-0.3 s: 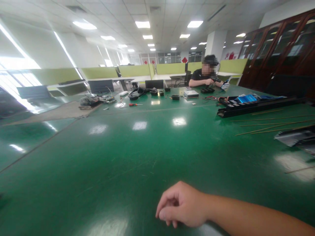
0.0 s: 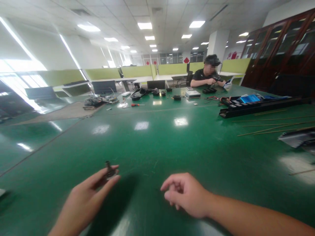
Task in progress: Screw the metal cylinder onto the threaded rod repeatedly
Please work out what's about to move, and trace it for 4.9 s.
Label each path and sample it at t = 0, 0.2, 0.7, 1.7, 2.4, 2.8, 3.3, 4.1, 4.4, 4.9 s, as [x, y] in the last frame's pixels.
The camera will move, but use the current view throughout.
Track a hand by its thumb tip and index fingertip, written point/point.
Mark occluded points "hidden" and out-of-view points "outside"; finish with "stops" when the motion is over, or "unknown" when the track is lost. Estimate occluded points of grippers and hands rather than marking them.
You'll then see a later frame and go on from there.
metal cylinder with rod: [110, 172] [156, 174] [158, 189] [158, 192] stops
left hand: [126, 175]/[124, 168] [159, 179]/[162, 171] [160, 195]/[166, 183] [161, 195]/[163, 184] [163, 194]/[166, 185] [162, 195]/[167, 184] [163, 194]/[167, 184] [163, 195]/[166, 185] [164, 196]/[167, 187] [163, 197]/[167, 188]
right hand: [165, 197]/[161, 192] [175, 186]/[169, 169] [179, 195]/[167, 185] [168, 194]/[165, 192] [167, 194]/[166, 194] [166, 193]/[166, 195] [166, 193]/[166, 195] [167, 194]/[167, 195] stops

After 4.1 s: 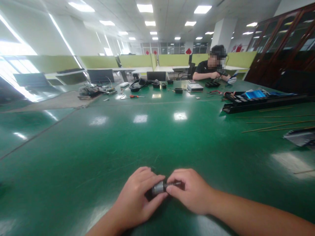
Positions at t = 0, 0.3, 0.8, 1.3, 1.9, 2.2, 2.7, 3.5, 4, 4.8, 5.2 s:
metal cylinder with rod: [159, 187] [159, 188] [158, 189] [157, 189] [157, 188] [156, 188] [156, 188] [154, 187] [154, 186] [151, 184] [150, 183]
left hand: [164, 192]/[167, 181] [165, 193]/[168, 183] [164, 194]/[168, 185] [163, 194]/[167, 184] [160, 194]/[165, 181] [160, 193]/[165, 181] [159, 193]/[165, 181] [158, 192]/[163, 179] [156, 191]/[162, 179] [154, 189]/[160, 176] [153, 188]/[159, 176]
right hand: [168, 190]/[167, 192] [168, 191]/[167, 191] [167, 192]/[167, 192] [168, 191]/[167, 192] [168, 190]/[168, 192] [168, 189]/[168, 190] [168, 189]/[168, 191] [169, 187]/[168, 188] [169, 186]/[169, 189] [170, 179]/[175, 189] [171, 179]/[174, 189]

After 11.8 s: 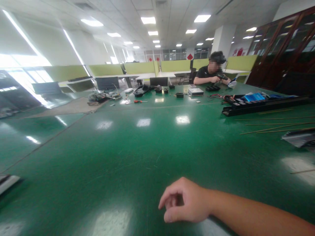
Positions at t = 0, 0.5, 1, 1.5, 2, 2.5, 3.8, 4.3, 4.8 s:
metal cylinder with rod: hidden hidden [102, 166] [150, 174] [158, 182] [160, 186] stops
small metal coil spring: hidden hidden hidden [155, 172] [165, 181] [169, 183] stops
right hand: [163, 225]/[158, 212] [163, 226]/[158, 213] [167, 193]/[166, 188] [173, 188]/[167, 171] [173, 190]/[166, 175] [171, 191]/[167, 187] [171, 189]/[168, 187] stops

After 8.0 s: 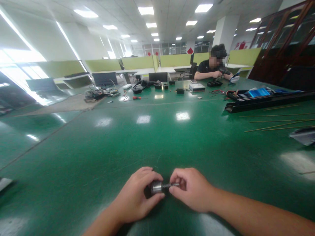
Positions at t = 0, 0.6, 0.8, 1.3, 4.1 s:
small metal coil spring: [171, 186] [172, 186] [172, 186] [173, 185] [169, 205]
left hand: [161, 194]/[163, 184] [161, 195]/[163, 185] [161, 195]/[163, 184] [158, 192]/[161, 182] [150, 218]/[154, 193]
right hand: [172, 191]/[172, 189] [171, 193]/[172, 189] [171, 192]/[172, 189] [172, 191]/[173, 189] [169, 221]/[167, 208]

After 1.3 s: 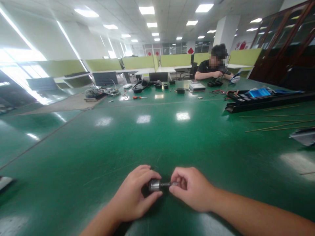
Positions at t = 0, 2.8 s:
small metal coil spring: [173, 184] [170, 204]
left hand: [158, 192]/[161, 182] [150, 217]/[155, 193]
right hand: [172, 191]/[173, 189] [169, 221]/[167, 208]

